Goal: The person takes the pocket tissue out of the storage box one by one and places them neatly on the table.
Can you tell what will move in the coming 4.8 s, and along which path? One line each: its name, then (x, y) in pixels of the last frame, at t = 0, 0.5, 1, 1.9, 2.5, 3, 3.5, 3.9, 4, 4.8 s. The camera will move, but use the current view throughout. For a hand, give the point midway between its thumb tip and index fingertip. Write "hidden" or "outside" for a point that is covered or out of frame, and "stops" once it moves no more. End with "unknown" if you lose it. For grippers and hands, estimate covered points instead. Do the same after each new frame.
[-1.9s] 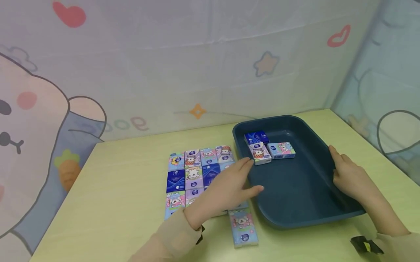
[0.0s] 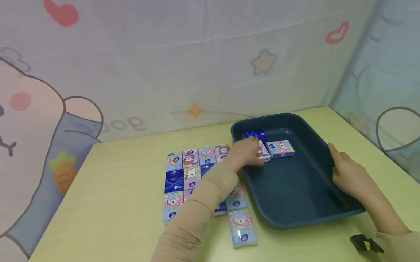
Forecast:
purple cartoon tissue pack: (262, 151) (263, 153) (263, 157) (267, 159) (265, 166) (245, 189) (230, 214) (225, 227) (224, 228) (222, 230)
left hand: (256, 150) (256, 152) (255, 156) (258, 154) (257, 165) (241, 185) (227, 208) (222, 221) (221, 222) (218, 225)

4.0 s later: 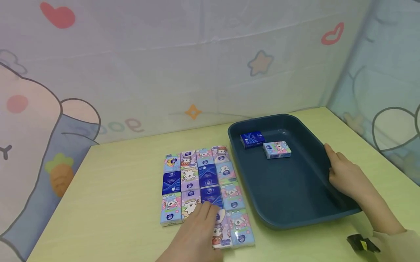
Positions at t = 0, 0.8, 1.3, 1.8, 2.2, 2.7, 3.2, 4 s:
left hand: (218, 223) (216, 226) (215, 226) (215, 226) (216, 225) (223, 221) (226, 205) (233, 171)

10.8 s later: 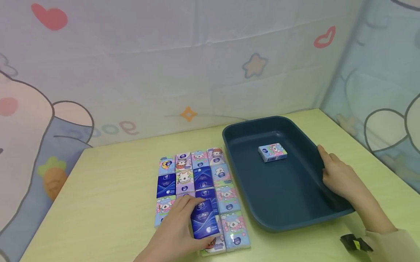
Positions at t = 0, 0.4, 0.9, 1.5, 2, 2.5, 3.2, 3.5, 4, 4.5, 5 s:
dark blue tissue pack: (205, 219) (192, 229) (188, 237) stops
left hand: (209, 213) (199, 221) (194, 229) (199, 235) (195, 233) (196, 232) (203, 223) (209, 214) (221, 193) (227, 165) (246, 146)

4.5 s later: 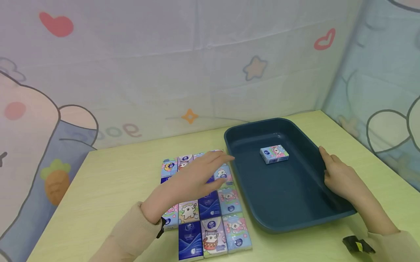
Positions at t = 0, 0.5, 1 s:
left hand: (228, 167) (247, 148) unknown

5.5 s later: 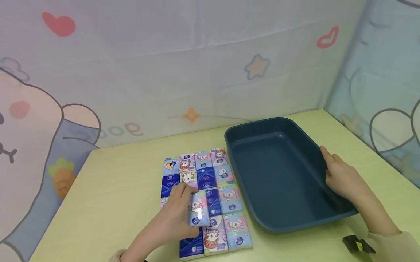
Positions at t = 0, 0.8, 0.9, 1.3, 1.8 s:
light blue and pink cartoon tissue pack: (198, 209) (172, 232) (170, 233) (169, 238) hidden
left hand: (198, 205) (177, 225) (175, 226) (173, 232) unknown

